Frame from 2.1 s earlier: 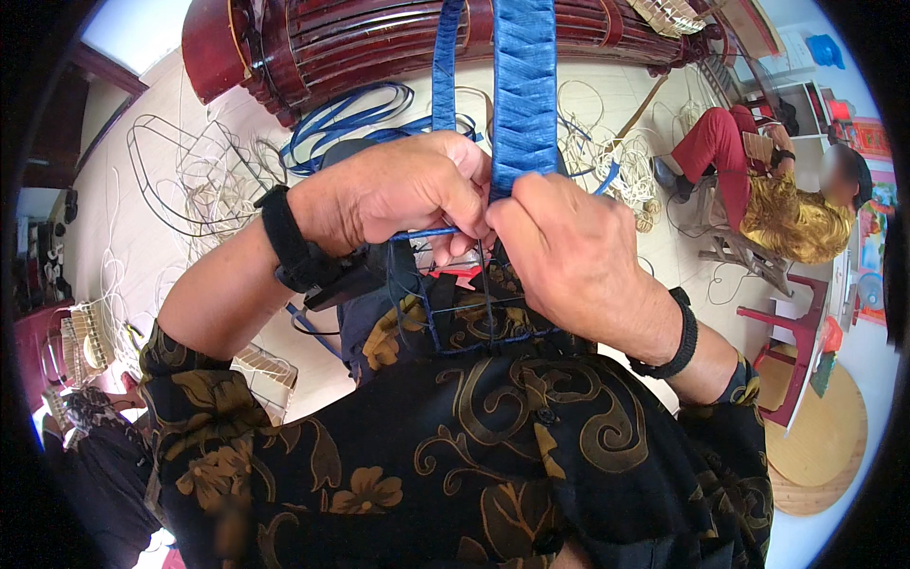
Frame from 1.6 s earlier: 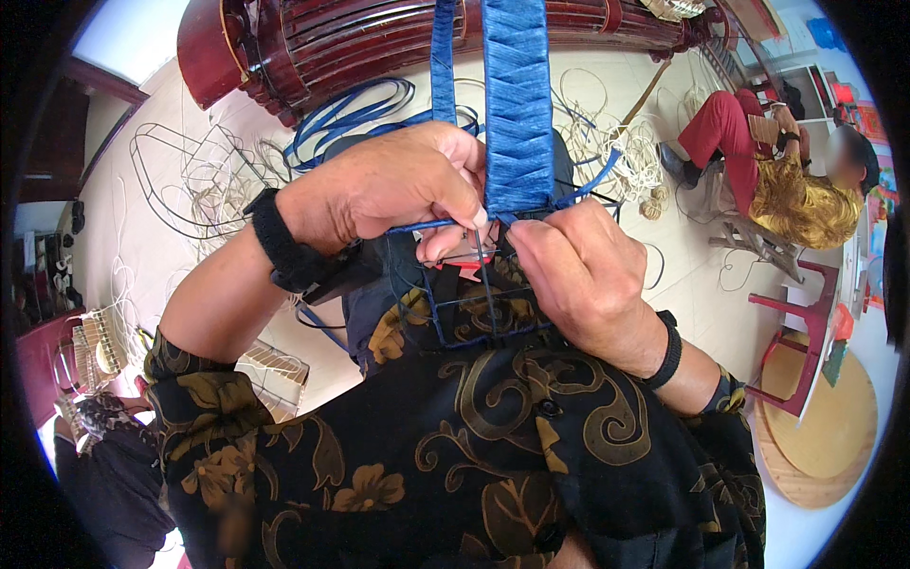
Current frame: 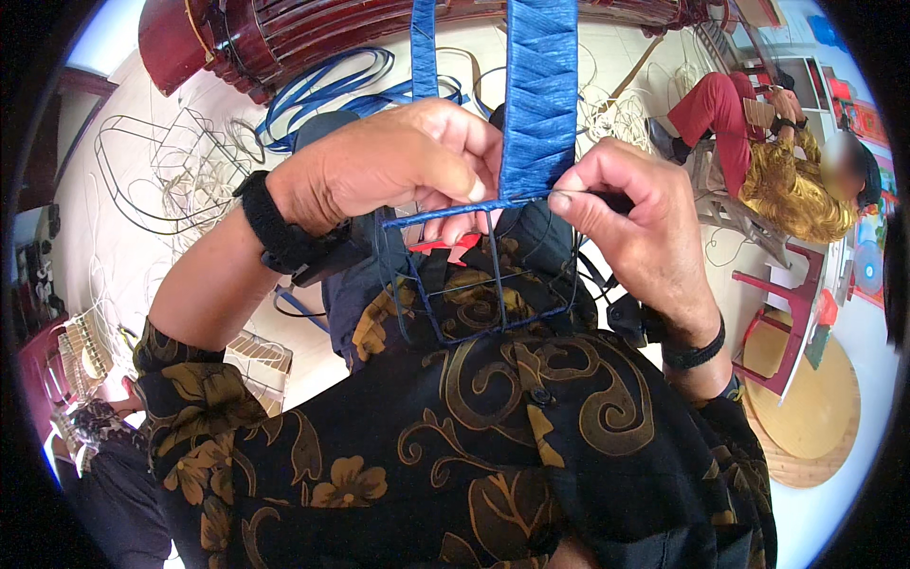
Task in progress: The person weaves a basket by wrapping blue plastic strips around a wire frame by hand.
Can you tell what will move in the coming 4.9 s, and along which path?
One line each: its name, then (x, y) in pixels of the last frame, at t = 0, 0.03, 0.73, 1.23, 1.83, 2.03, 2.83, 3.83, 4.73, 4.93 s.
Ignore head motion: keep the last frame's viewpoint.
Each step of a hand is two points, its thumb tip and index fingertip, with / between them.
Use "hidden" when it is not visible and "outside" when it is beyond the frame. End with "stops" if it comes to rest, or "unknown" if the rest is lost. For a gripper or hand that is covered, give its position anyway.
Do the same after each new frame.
wire basket frame with blue woven handle: (505, 213) (506, 214) (499, 205) (495, 209) (499, 206) (498, 205) (511, 205) (513, 196) (509, 189) (512, 188)
long blue plastic strip: (572, 196) (573, 197) (554, 185) (514, 183) (510, 208) (511, 208) (514, 214) (533, 182) (530, 175) (554, 179)
left hand: (495, 196)/(501, 208) (495, 190)/(499, 204) (501, 194)/(487, 194) (503, 206)/(480, 234) (492, 185)/(467, 193) (489, 184)/(464, 188) (495, 201)/(491, 208) (474, 195)/(501, 181) (474, 174)/(479, 160) (485, 180)/(505, 164)
right hand: (559, 201)/(571, 197) (559, 201)/(572, 198) (546, 196)/(548, 183) (536, 176)/(542, 173) (535, 247)/(543, 240) (528, 246)/(525, 231) (541, 260)/(544, 248) (561, 198)/(569, 192) (541, 187)/(549, 180) (550, 184)/(564, 176)

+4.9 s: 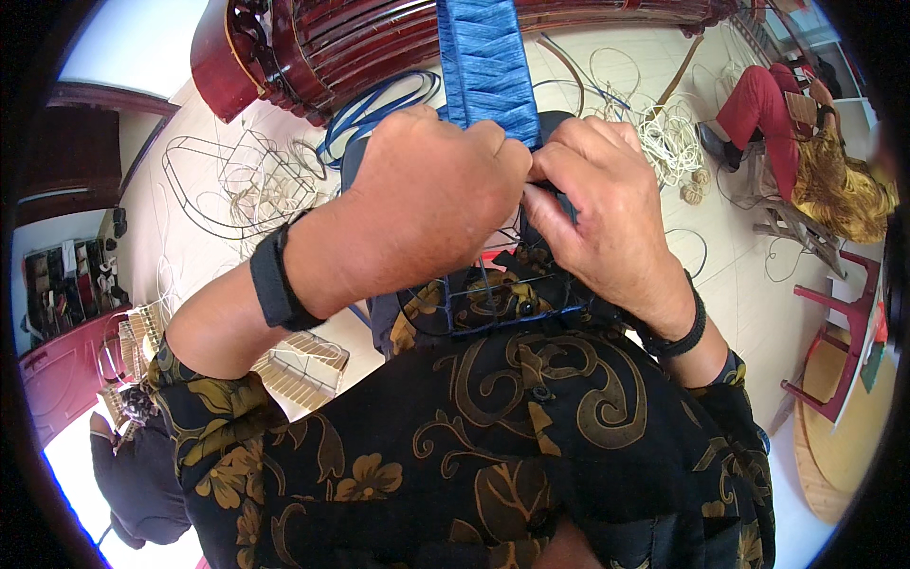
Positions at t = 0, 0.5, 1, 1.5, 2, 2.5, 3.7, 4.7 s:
long blue plastic strip: (537, 185) (510, 190) (503, 201) (498, 195) (500, 202) (499, 200) (551, 223) (574, 205)
left hand: (478, 191)/(488, 176) (474, 204)/(468, 193) (469, 214)/(466, 201) (469, 161)/(457, 157) (479, 190)/(461, 195) (484, 188)/(468, 200) (461, 197)/(443, 166) (448, 205)/(460, 185)
right hand: (534, 190)/(543, 181) (525, 192)/(526, 185) (519, 201)/(510, 190) (523, 224)/(513, 208) (532, 233)/(525, 219) (523, 248)/(523, 230) (508, 183)/(497, 191) (492, 167)/(464, 161)

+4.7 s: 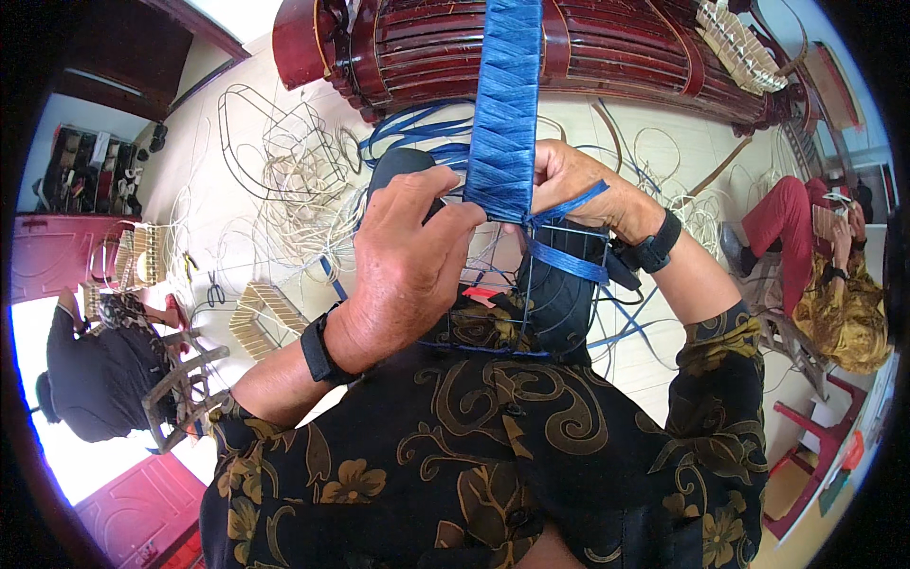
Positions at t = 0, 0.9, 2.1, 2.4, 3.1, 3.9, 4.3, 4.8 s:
long blue plastic strip: (566, 262) (565, 260) (561, 273) (561, 284) (563, 296) stops
left hand: (454, 228)/(468, 213) (452, 243)/(480, 211) (471, 224)/(478, 217) (469, 229)/(478, 221) (468, 247)/(479, 216) (483, 228)/(480, 220) (482, 227)/(484, 220) (480, 230)/(488, 217)
right hand: (503, 206)/(481, 195) (511, 213)/(480, 195) (513, 215)/(487, 211) (505, 224)/(473, 216) (501, 229)/(462, 205) (509, 228)/(465, 198) (506, 224)/(473, 207) (513, 225)/(485, 218)

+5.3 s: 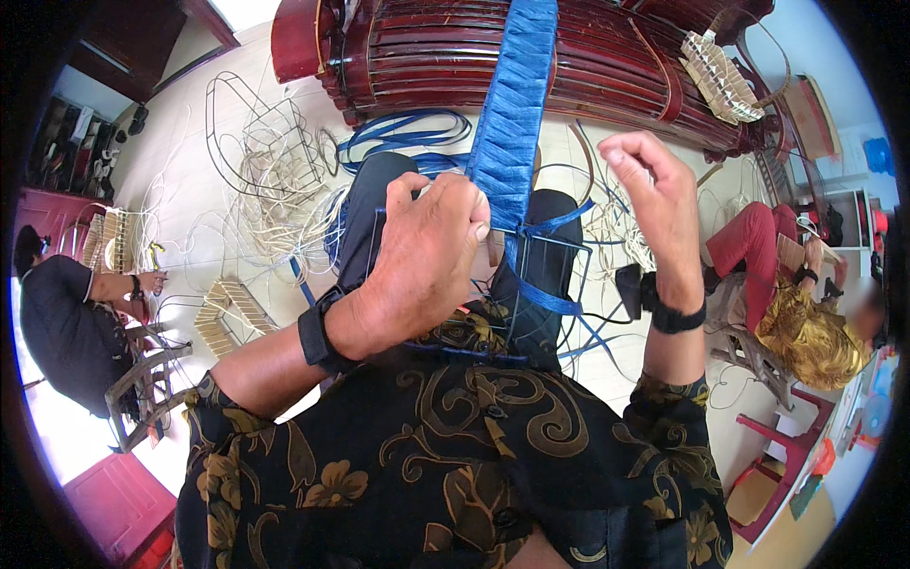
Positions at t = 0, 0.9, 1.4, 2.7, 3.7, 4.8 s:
wire basket frame with blue woven handle: (491, 236) (488, 233) (481, 245) (491, 265) (491, 249) (487, 239)
long blue plastic strip: (547, 299) (538, 291) (536, 298) (533, 270) (484, 227) (506, 232)
left hand: (471, 229)/(479, 220) (474, 221)/(475, 210) (468, 203)/(462, 187) (471, 228)/(487, 247) (468, 212)/(471, 236) (500, 237)/(496, 242)
right hand: (604, 165)/(601, 154) (549, 212)/(555, 178) (519, 251)/(511, 216) (529, 246)/(519, 178) (506, 246)/(500, 221) (526, 247)/(519, 218)

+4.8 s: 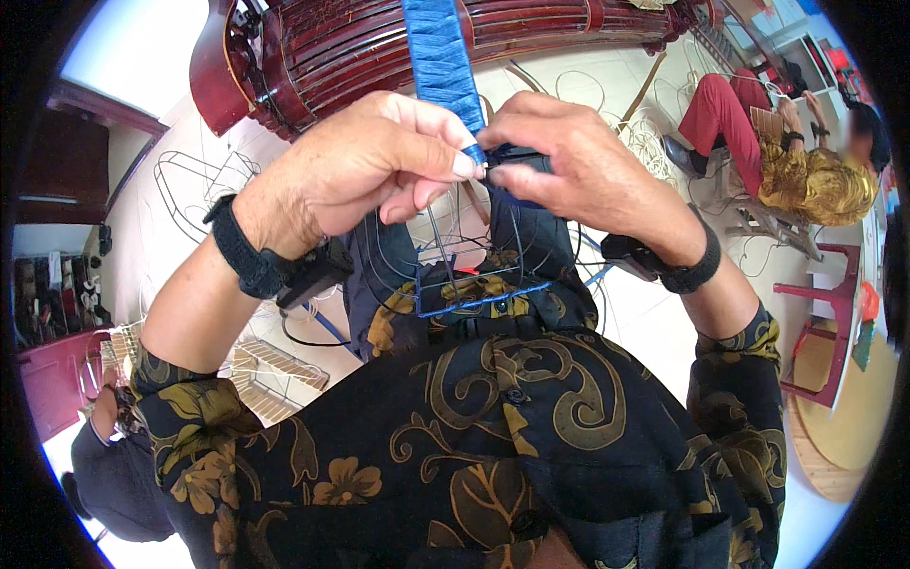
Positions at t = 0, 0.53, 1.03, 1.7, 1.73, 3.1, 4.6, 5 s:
long blue plastic strip: (481, 159) (496, 103) (635, 82) (582, 277) (590, 315) (657, 361) (535, 149) (515, 166)
left hand: (476, 161)/(474, 171) (508, 170)/(475, 170) (483, 187)/(458, 206) (502, 389)/(496, 350) (507, 393)/(517, 361) (547, 385)/(596, 374) (431, 175)/(421, 180) (435, 162)/(420, 171)
right hand: (507, 170)/(489, 145) (545, 52)/(554, 27) (830, 132)/(837, 128) (861, 207)/(855, 185) (846, 193)/(839, 171) unknown

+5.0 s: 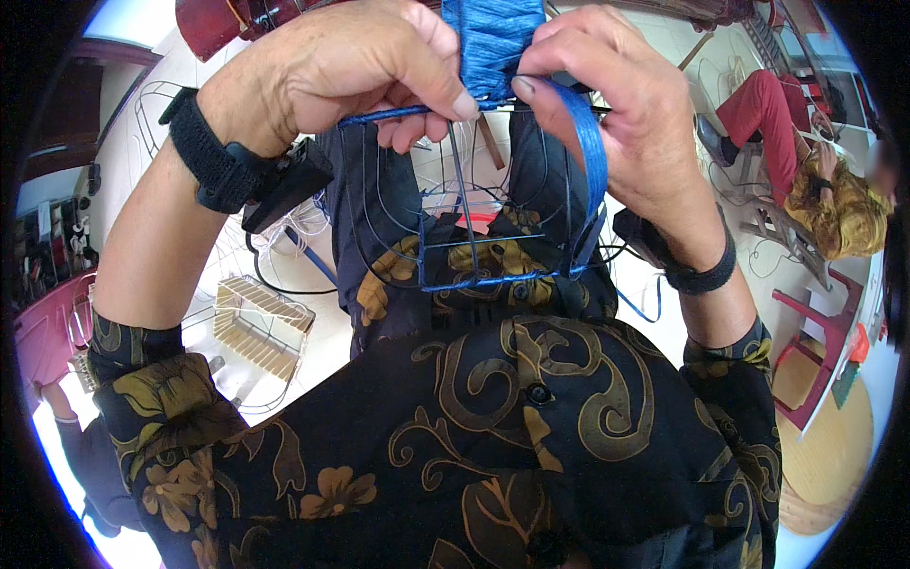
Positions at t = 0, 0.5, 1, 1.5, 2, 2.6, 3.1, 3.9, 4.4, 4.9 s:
long blue plastic strip: (589, 135) (629, 142) (649, 144) (638, 144) (581, 227) (588, 244) (623, 185) (586, 246) (601, 252) (597, 248)
left hand: (475, 105)/(450, 113) (483, 124)/(479, 121) (494, 126)/(486, 132) (493, 128)/(488, 128) (478, 128)/(465, 140) (493, 134)/(477, 147) (473, 133)/(470, 148) (483, 136)/(470, 153) (466, 101)/(471, 115) (453, 125)/(463, 125)
right hand: (529, 86)/(535, 67) (541, 99)/(548, 83) (559, 89)/(567, 83) (543, 91)/(551, 74) (559, 212)/(546, 172) (559, 208)/(558, 184) (544, 132)/(546, 109) (554, 200)/(544, 166) (571, 201)/(551, 165) (565, 196)/(549, 164)

